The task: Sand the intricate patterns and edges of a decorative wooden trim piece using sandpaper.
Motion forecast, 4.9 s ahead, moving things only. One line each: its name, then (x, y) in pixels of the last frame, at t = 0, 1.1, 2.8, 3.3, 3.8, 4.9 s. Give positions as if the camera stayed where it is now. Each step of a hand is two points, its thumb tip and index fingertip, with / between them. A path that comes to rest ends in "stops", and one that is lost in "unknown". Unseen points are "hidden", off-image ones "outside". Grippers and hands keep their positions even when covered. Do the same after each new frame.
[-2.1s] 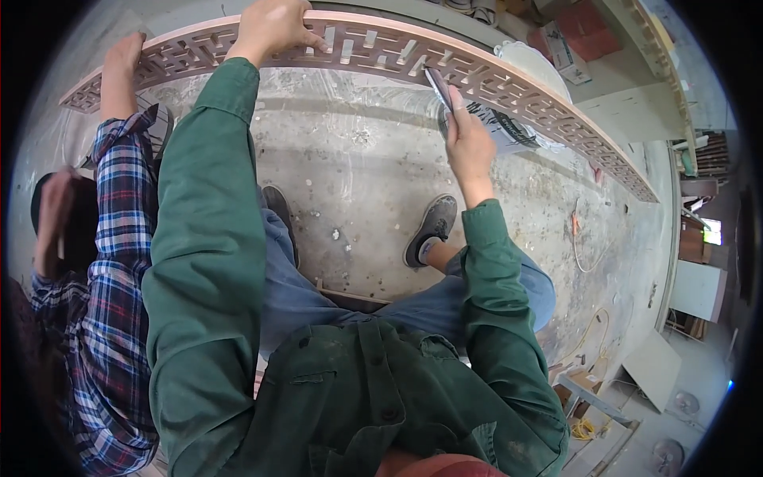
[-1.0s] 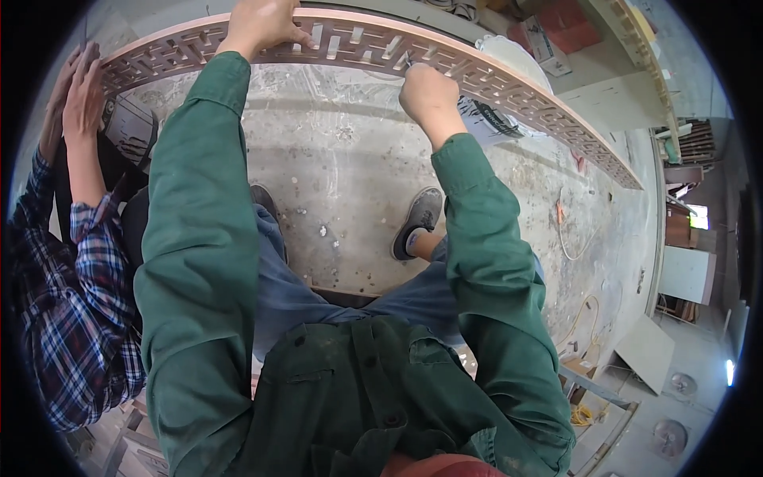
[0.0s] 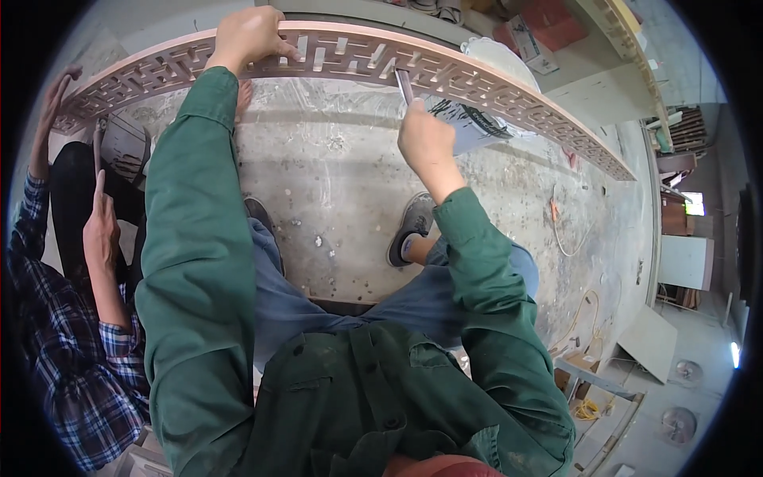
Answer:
sandpaper-wrapped sanding stick: (405, 88) (394, 75) (484, 68) (481, 64) (481, 66) (477, 60)
right hand: (409, 119)/(414, 114) (398, 104)/(407, 95) (479, 88)/(489, 74) (479, 86)/(492, 71) (482, 90)/(489, 76) (477, 86)/(484, 75)

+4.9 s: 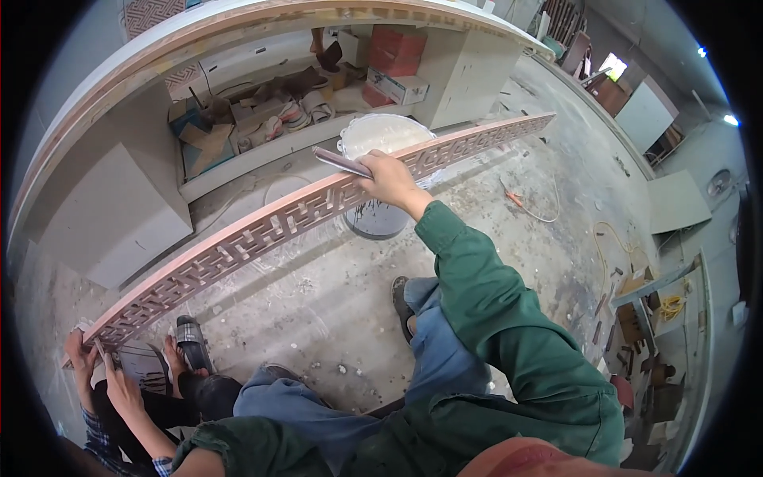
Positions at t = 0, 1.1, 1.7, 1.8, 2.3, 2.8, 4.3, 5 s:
sandpaper-wrapped sanding stick: (345, 163) (342, 150) (257, 227) (256, 233) (213, 229) (170, 237) (202, 296) (200, 314)
right hand: (359, 183)/(358, 170) (344, 172)/(346, 163) (264, 214)/(265, 238) (257, 222)/(258, 242) (249, 253)/(247, 257) (257, 278)/(257, 265) (272, 186)/(289, 181) (277, 190)/(294, 185)

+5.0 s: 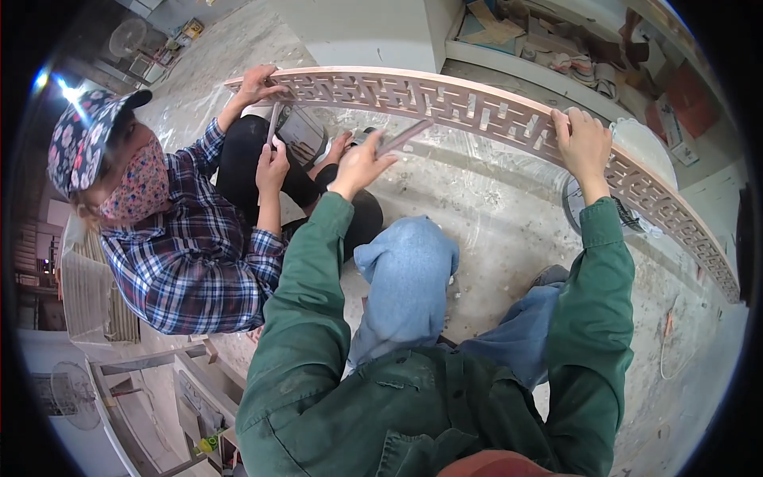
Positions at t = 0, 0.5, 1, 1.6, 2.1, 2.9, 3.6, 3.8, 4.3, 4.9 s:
sandpaper-wrapped sanding stick: (399, 141) (383, 134) (392, 143) (375, 132) (378, 128) (383, 121) (408, 132) (380, 127) (381, 121) (385, 121)
left hand: (395, 161)/(382, 130) (369, 150)/(359, 108) (387, 161)/(390, 140) (366, 154)/(367, 135) (367, 147)/(372, 125) (372, 136)/(379, 129) (403, 147)/(401, 134) (376, 140)/(372, 143) (381, 133)/(375, 139) (380, 125)/(388, 139)
right hand: (555, 116)/(570, 126) (563, 129)/(576, 140) (563, 130)/(577, 140) (561, 135)/(577, 145) (560, 130)/(574, 141) (560, 128)/(574, 138) (560, 130)/(577, 142) stops

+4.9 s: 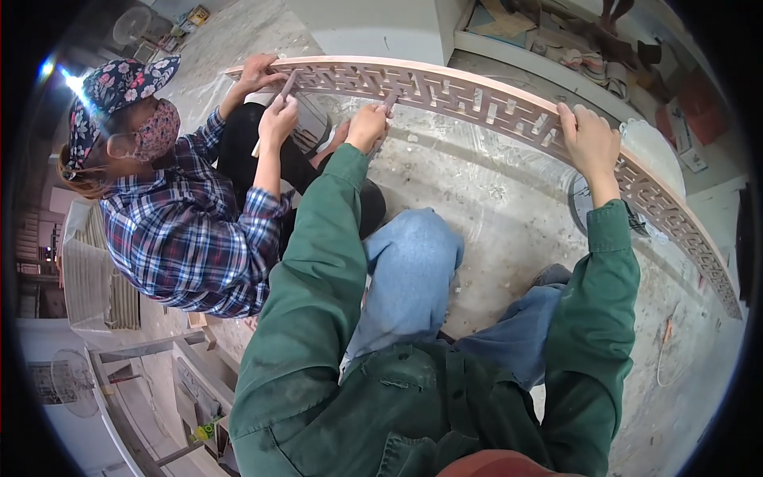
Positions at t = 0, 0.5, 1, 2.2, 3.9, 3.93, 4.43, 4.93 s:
sandpaper-wrapped sanding stick: (389, 104) (384, 101) (410, 107) (400, 103) (375, 106) (393, 105) (402, 111) (388, 106)
left hand: (383, 107)/(391, 122) (389, 103)/(389, 119) (410, 108)/(416, 125) (400, 102)/(400, 120) (380, 106)/(372, 118) (393, 109)/(385, 122) (406, 112)/(402, 122) (406, 106)/(402, 116)
right hand: (562, 109)/(577, 125) (559, 104)/(575, 120) (559, 105)/(575, 121) (560, 104)/(576, 120) (542, 91)/(559, 108) (551, 95)/(567, 112) (559, 95)/(572, 115) (557, 93)/(569, 114)

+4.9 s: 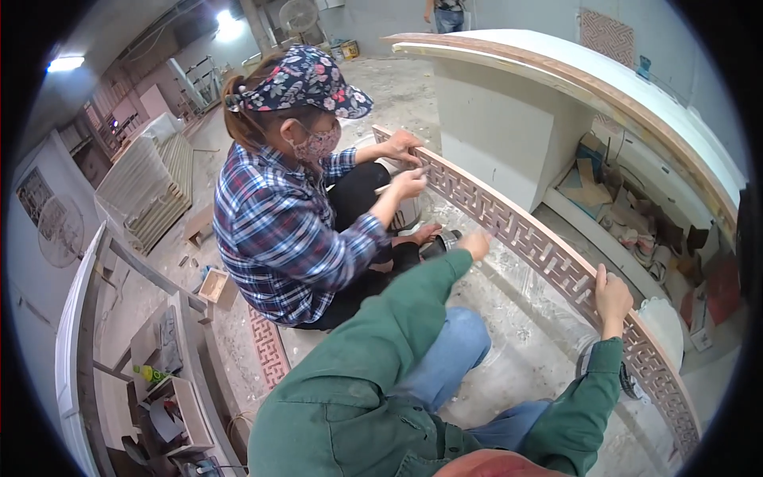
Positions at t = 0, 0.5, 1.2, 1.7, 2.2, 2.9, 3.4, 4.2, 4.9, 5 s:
sandpaper-wrapped sanding stick: (489, 234) (503, 247) (507, 249) (490, 239) (488, 235) (485, 232) (506, 253) (502, 252) (497, 247) (506, 253)
left hand: (502, 241)/(494, 247) (499, 249)/(490, 255) (504, 253)/(497, 257) (493, 242)/(482, 248) (489, 242)/(479, 248) (492, 241)/(482, 247) (496, 253)/(488, 258) (494, 254)/(484, 259) (495, 251)/(486, 259) (502, 256)/(492, 264)

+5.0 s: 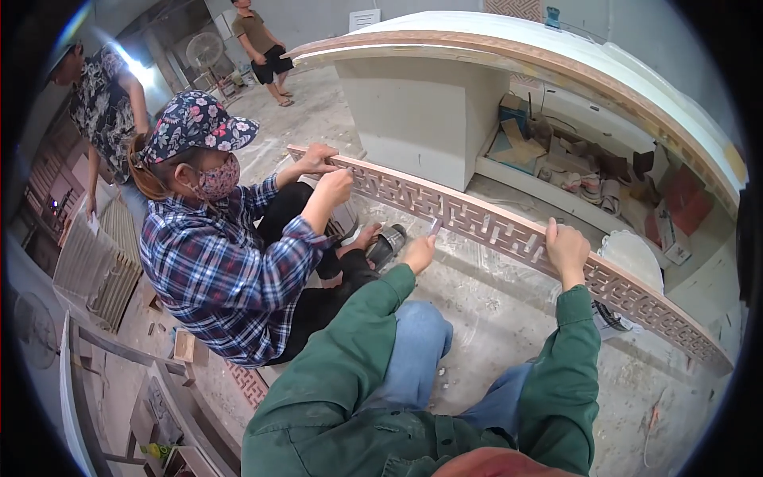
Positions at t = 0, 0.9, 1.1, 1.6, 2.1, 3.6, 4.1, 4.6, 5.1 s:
sandpaper-wrapped sanding stick: (434, 229) (413, 216) (422, 225) (425, 227) (426, 225) (418, 224) (425, 227) (419, 221) (406, 215)
left hand: (430, 234)/(423, 245) (416, 222)/(409, 230) (417, 230)/(411, 238) (421, 234)/(412, 243) (420, 232)/(412, 240) (414, 230)/(407, 240) (419, 233)/(411, 241) (415, 230)/(407, 239) (405, 222)/(397, 231)

